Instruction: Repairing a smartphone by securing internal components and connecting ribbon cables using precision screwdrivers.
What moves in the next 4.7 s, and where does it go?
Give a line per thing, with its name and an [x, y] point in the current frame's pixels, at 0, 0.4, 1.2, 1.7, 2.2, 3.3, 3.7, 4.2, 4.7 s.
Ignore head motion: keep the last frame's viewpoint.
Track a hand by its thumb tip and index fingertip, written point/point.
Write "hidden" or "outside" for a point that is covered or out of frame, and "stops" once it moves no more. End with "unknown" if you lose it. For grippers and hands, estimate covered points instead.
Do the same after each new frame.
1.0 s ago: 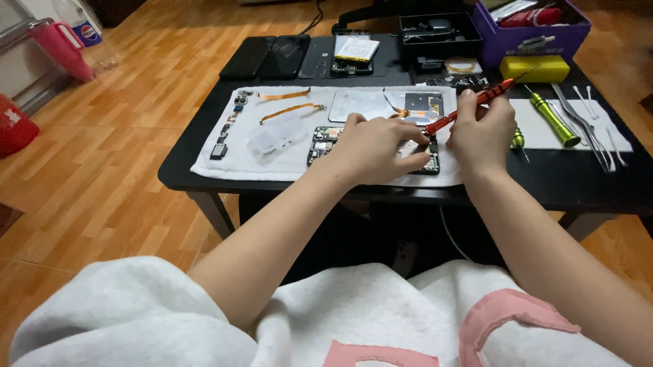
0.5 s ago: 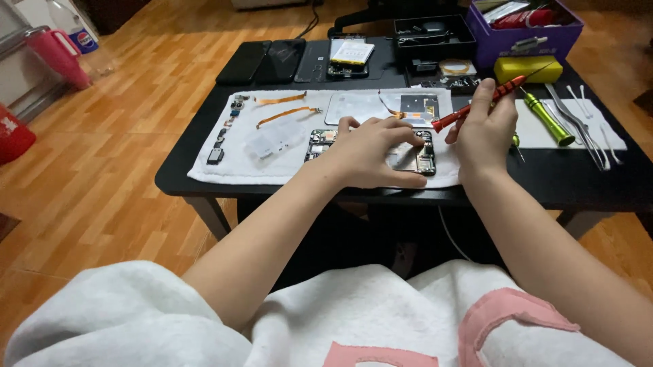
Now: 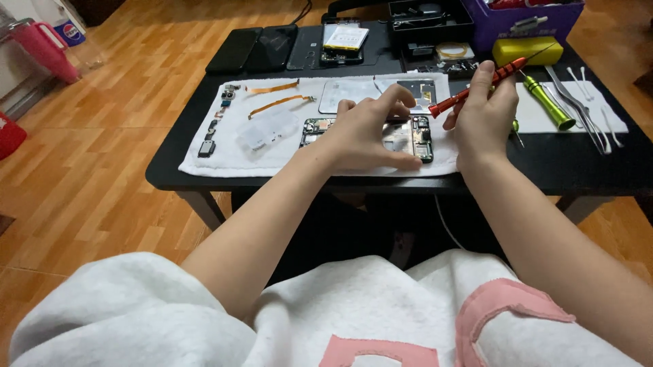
red precision screwdriver: [482, 85] [481, 85] [493, 79] [483, 86] [481, 85] [471, 82] [470, 79] [458, 86] [455, 89]
long orange ribbon cable: [279, 102] [279, 102] [282, 101] [297, 55] [343, 101] [348, 113] [350, 112] [347, 113] [344, 109]
left hand: [418, 167]/[412, 111] [413, 165]/[414, 111] [266, 104]/[270, 108] [284, 61]/[287, 62] [327, 102]/[327, 93] [329, 116]/[333, 104] [331, 119]/[327, 106] [334, 115]/[326, 107] [326, 115]/[323, 102]
right hand: [490, 62]/[478, 79] [488, 62]/[477, 81] [488, 64]/[492, 76] [456, 103]/[474, 70] [459, 108]/[490, 69] [452, 96]/[461, 78] [454, 105]/[460, 86] [446, 110]/[449, 98] [437, 115]/[441, 113]

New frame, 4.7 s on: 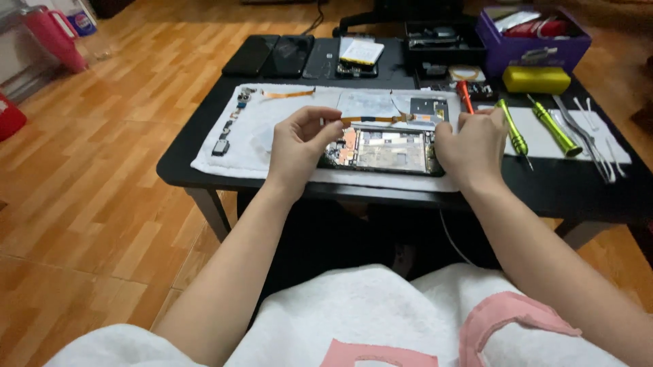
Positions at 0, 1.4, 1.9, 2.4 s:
long orange ribbon cable: [368, 119] [379, 129] [392, 114] [393, 137]
left hand: [347, 124]/[344, 111] [347, 129]/[339, 124] [321, 106]/[334, 108] [320, 109]/[342, 109]
right hand: [450, 132]/[454, 130] [404, 136]/[399, 108] [423, 128]/[415, 116] [424, 129]/[407, 118]

